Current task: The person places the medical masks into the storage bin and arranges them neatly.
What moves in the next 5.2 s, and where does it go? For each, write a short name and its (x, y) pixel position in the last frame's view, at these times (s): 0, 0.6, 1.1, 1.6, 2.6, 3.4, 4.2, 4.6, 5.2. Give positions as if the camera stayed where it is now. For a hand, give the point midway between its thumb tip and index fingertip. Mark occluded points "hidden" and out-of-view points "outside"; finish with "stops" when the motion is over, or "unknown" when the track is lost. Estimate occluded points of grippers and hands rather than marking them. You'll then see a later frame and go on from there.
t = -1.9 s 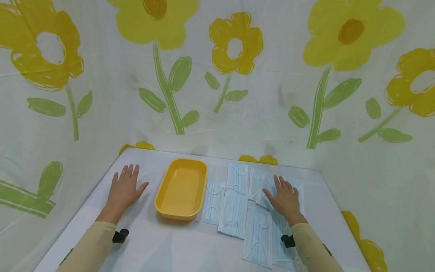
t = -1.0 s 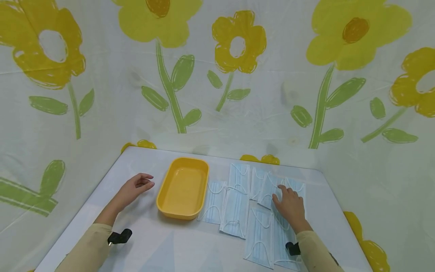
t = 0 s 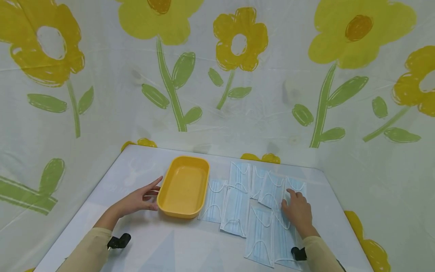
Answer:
right hand: (287, 197) (295, 198) (300, 200) (305, 201) (305, 200) (306, 197) (300, 198) stops

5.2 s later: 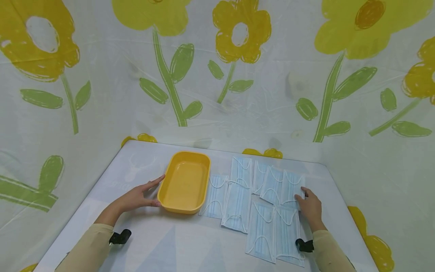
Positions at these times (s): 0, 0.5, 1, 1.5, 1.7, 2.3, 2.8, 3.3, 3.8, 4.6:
light blue medical mask: (293, 189) (294, 189) (298, 189) (298, 188) (297, 187) (293, 186) (288, 185) (282, 183) (277, 183) (271, 183)
right hand: (300, 193) (304, 192) (308, 191) (308, 190) (307, 190) (302, 188) (297, 187) (291, 185) (286, 185) (279, 185)

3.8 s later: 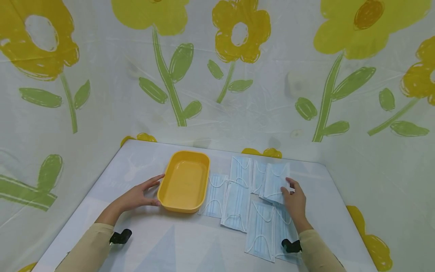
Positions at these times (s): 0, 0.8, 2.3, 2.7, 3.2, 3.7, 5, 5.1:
light blue medical mask: (276, 183) (270, 182) (255, 182) (250, 182) (243, 182) (238, 182) (224, 182) (222, 181)
right hand: (285, 184) (279, 184) (263, 182) (257, 183) (250, 183) (246, 183) (230, 181) (229, 181)

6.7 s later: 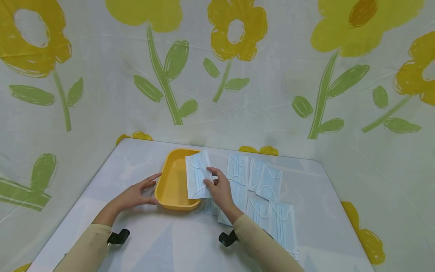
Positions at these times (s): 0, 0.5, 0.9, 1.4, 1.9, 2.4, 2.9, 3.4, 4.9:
light blue medical mask: (198, 176) (192, 174) (188, 173) (183, 174) (179, 175) (178, 178) (178, 178) (177, 180) (180, 183)
right hand: (204, 175) (197, 174) (192, 172) (187, 173) (181, 175) (178, 176) (176, 179) (175, 180) (182, 178)

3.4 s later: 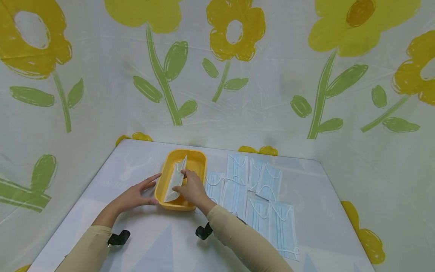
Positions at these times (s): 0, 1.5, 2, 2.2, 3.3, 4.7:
right hand: (175, 181) (182, 178) (189, 179) (192, 179) (206, 185) (222, 196)

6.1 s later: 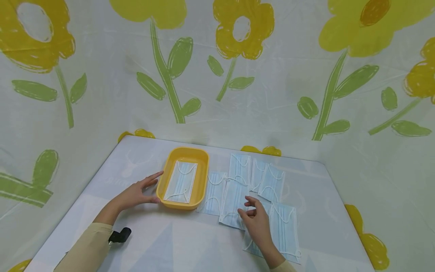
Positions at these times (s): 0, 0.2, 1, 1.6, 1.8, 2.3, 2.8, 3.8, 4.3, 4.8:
right hand: (241, 205) (243, 205) (253, 206) (258, 208) (261, 209) (266, 212) (272, 215) (266, 217) (267, 218) (270, 215)

